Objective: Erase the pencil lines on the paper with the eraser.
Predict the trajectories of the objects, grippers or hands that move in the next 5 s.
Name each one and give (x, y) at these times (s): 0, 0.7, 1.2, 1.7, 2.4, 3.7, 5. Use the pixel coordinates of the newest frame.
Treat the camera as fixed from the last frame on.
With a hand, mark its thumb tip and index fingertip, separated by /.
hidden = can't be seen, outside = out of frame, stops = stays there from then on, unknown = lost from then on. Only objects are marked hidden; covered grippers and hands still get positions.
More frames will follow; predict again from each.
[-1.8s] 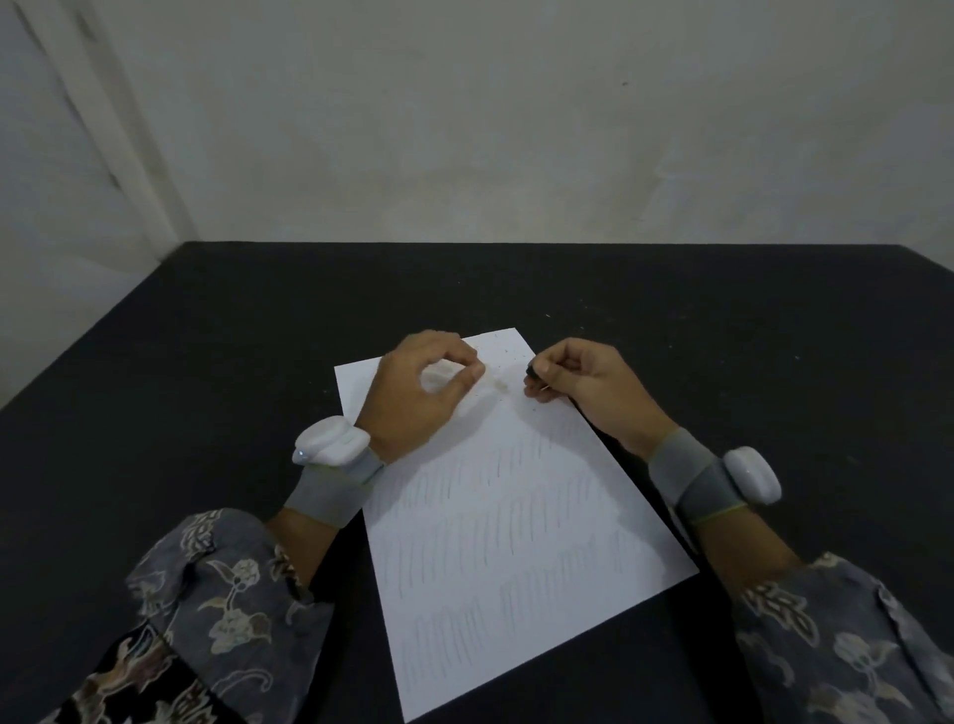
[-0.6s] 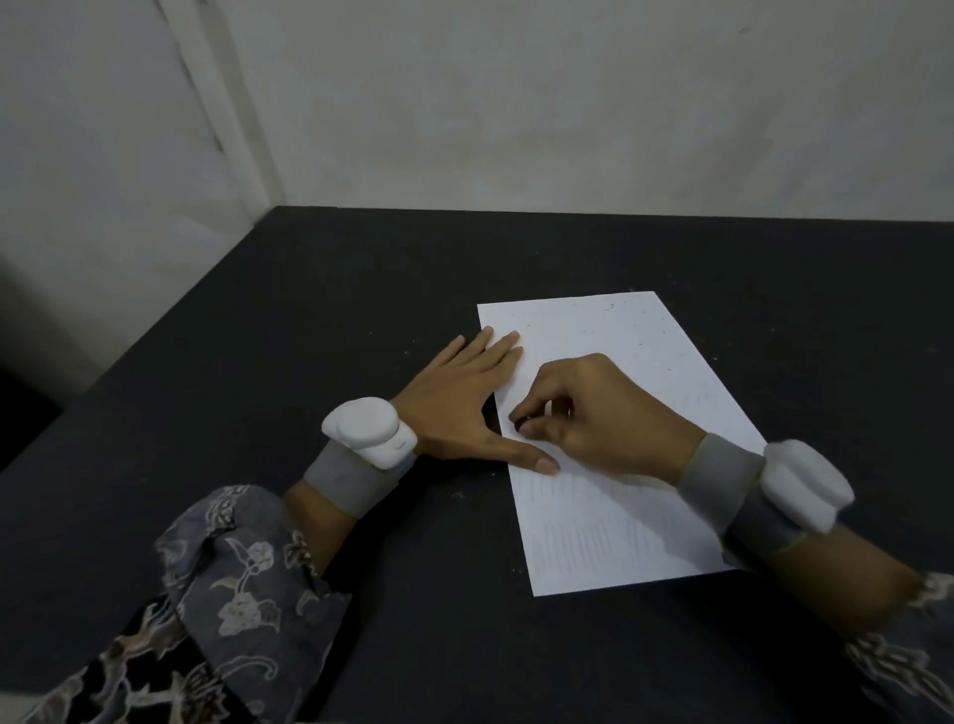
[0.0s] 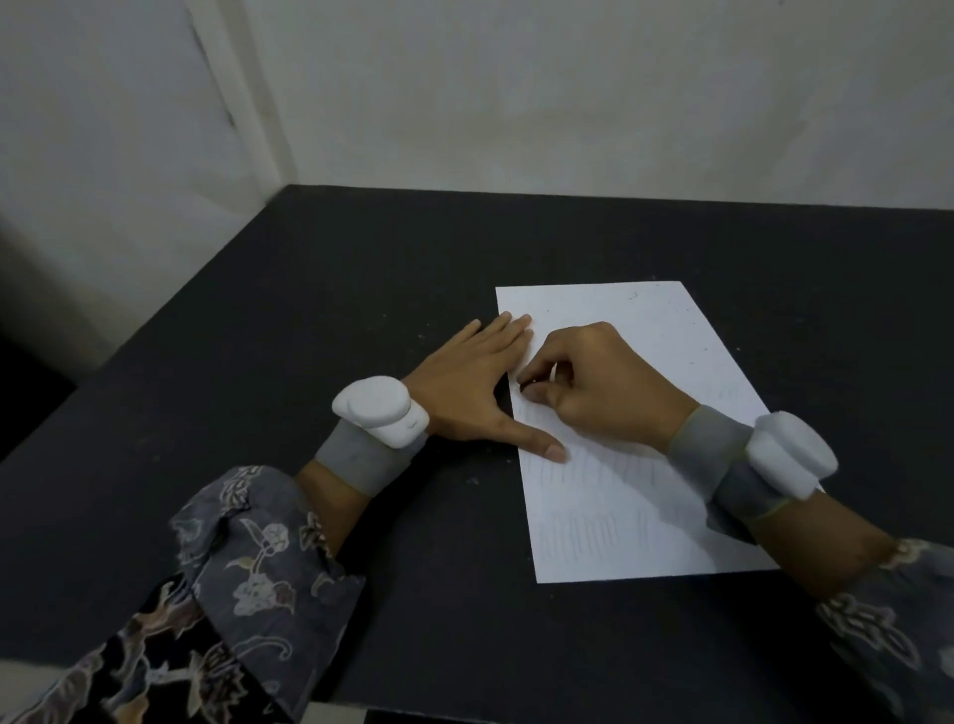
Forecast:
small black eraser: (525, 387) (521, 392) (525, 380) (524, 366) (494, 362) (493, 360) (484, 390)
left hand: (562, 447)/(538, 323) (561, 451)/(544, 327) (555, 453)/(543, 328) (540, 445)/(531, 327) (532, 423)/(530, 324) (519, 432)/(527, 314) (516, 433)/(514, 313)
right hand: (524, 386)/(512, 376) (526, 386)/(514, 381) (533, 375)/(521, 371) (524, 366)/(517, 358) (497, 361)/(491, 358) (497, 358)/(488, 354) (489, 384)/(480, 380)

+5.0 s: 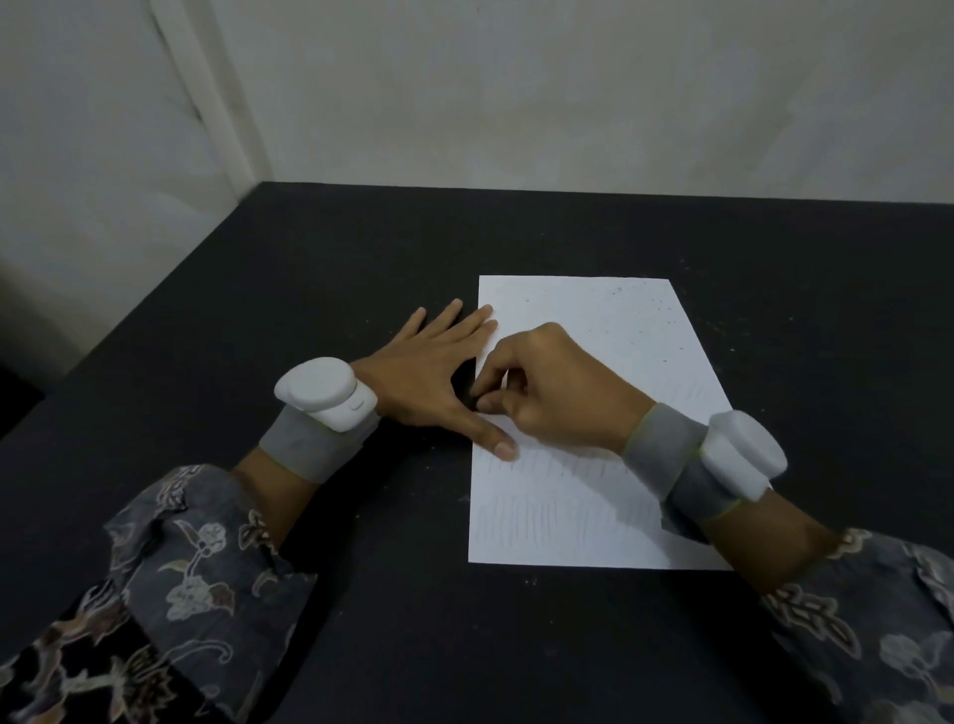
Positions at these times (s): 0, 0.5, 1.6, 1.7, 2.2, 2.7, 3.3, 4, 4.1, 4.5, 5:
small black eraser: (474, 402) (495, 371) (503, 377) (497, 376) (495, 374) (491, 385) (516, 377) (503, 381) (493, 400) (512, 374) (499, 409)
right hand: (480, 396)/(470, 391) (499, 369)/(490, 365) (504, 369)/(492, 364) (499, 369)/(487, 363) (494, 368)/(477, 353) (493, 379)/(479, 369) (520, 368)/(507, 360) (506, 373)/(493, 361) (494, 396)/(479, 383) (518, 363)/(502, 357) (500, 405)/(489, 399)

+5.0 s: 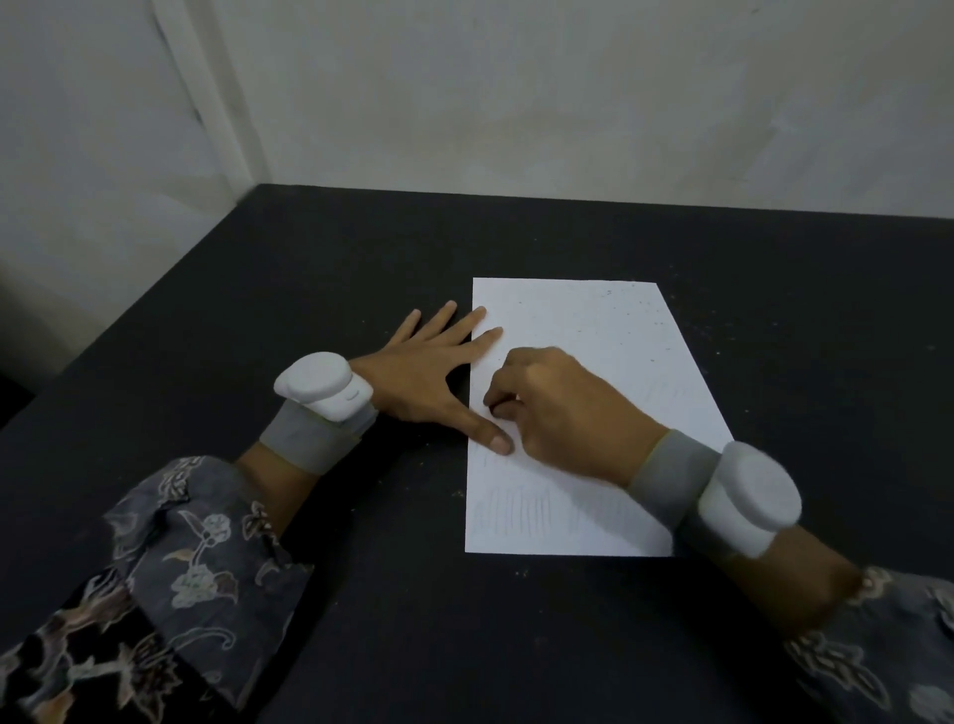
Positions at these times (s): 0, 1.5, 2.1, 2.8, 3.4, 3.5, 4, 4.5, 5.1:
small black eraser: (492, 409) (478, 401) (499, 403) (532, 372) (539, 364) (518, 402) (551, 373) (542, 400) (557, 392)
right hand: (493, 405)/(483, 399) (482, 398)/(468, 389) (511, 395)/(493, 390) (542, 361)/(524, 357) (551, 355)/(536, 357) (529, 390)/(511, 392) (564, 362)/(550, 367) (552, 386)/(540, 391) (570, 380)/(558, 388)

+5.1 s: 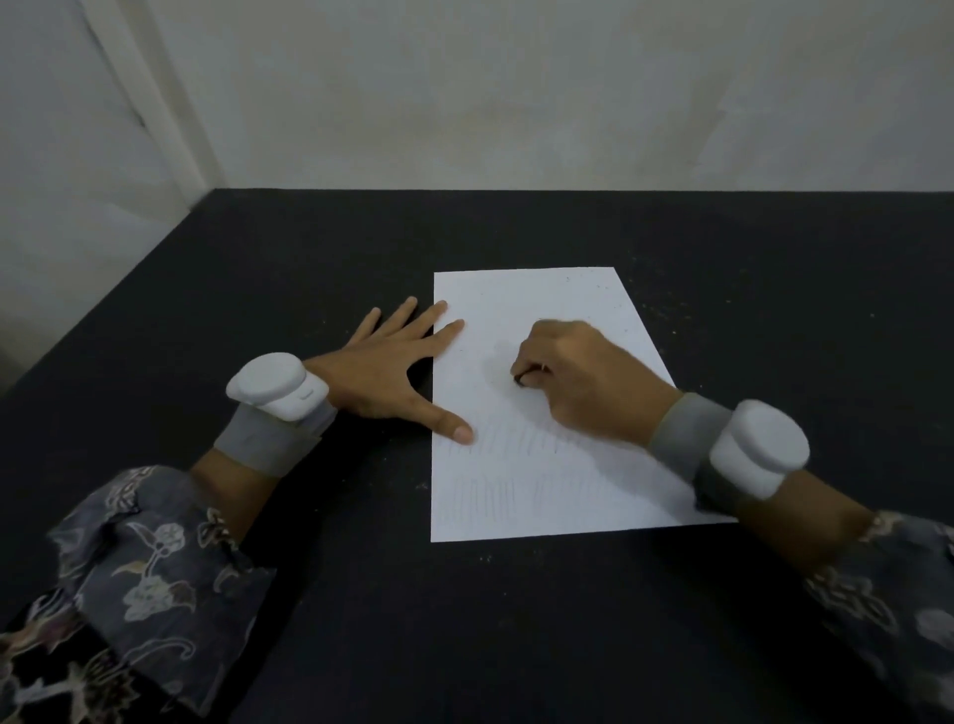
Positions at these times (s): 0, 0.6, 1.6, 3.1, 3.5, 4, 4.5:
small black eraser: (519, 379) (527, 373) (554, 339) (526, 383) (527, 367) (514, 397) (524, 383)
left hand: (468, 435)/(462, 317) (468, 434)/(465, 318) (468, 429)/(462, 313) (502, 350)/(505, 316) stops
right hand: (531, 366)/(520, 376) (540, 358)/(529, 368) (565, 338)/(553, 335) (531, 379)/(516, 378) (536, 363)/(521, 363) (529, 388)/(514, 391) (535, 378)/(520, 381)

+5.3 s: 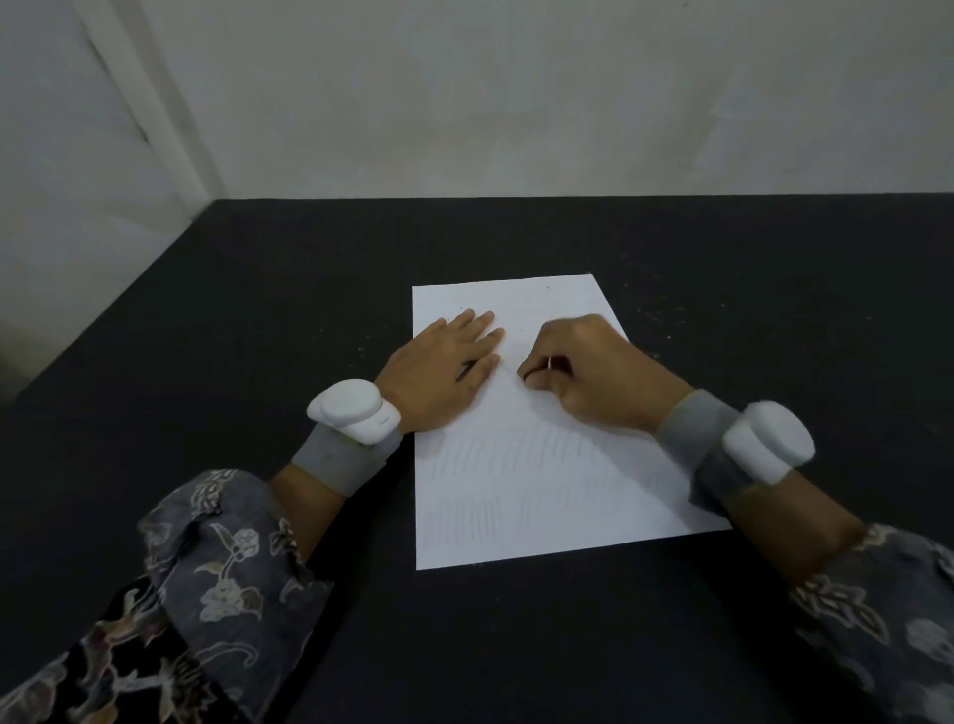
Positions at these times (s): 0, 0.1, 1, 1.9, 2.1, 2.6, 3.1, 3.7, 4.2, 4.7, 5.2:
small black eraser: (525, 379) (536, 362) (539, 367) (544, 374) (534, 401) (527, 396) (534, 368) (546, 383) (558, 366) (542, 405) (534, 393)
left hand: (495, 353)/(505, 322) (495, 352)/(503, 320) (496, 354)/(504, 320) (496, 353)/(504, 320) (495, 356)/(505, 324) (494, 354)/(502, 320) (495, 353)/(503, 321) (505, 359)/(503, 321) (510, 366)/(503, 320) stops
right hand: (533, 376)/(519, 376) (545, 361)/(530, 363) (549, 364)/(534, 368) (555, 372)/(540, 376) (549, 396)/(535, 403) (541, 391)/(526, 397) (545, 365)/(527, 369) (559, 378)/(544, 385) (569, 362)/(556, 368) (554, 398)/(541, 406) (549, 385)/(534, 394)

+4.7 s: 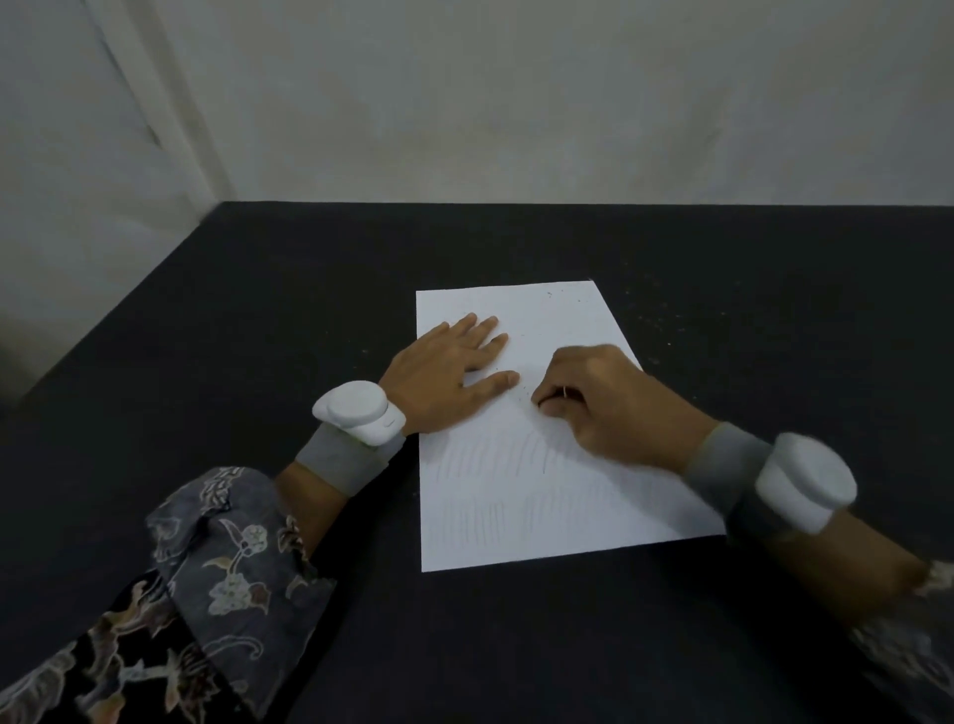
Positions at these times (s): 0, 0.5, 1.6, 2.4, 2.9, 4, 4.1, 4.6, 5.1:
small black eraser: (540, 405) (532, 393) (550, 390) (565, 370) (545, 411) (570, 372) (552, 404) (573, 365) (574, 371)
white paper sheet with pencil lines: (538, 409) (538, 409) (538, 409) (538, 409) (538, 409) (538, 409) (538, 409) (527, 416) (519, 411)
left hand: (512, 370)/(507, 324) (510, 369)/(505, 323) (554, 442)/(550, 343) (555, 437)/(549, 342) (557, 442)/(549, 344) (556, 440)/(548, 341) (554, 438)/(548, 341) (545, 432)/(538, 349) (561, 439)/(558, 345)
right hand: (551, 398)/(538, 406) (547, 385)/(532, 394) (557, 383)/(546, 384) (571, 370)/(561, 373) (553, 409)/(546, 416) (580, 371)/(567, 369) (563, 397)/(550, 398) (578, 365)/(572, 362) (579, 367)/(570, 362)

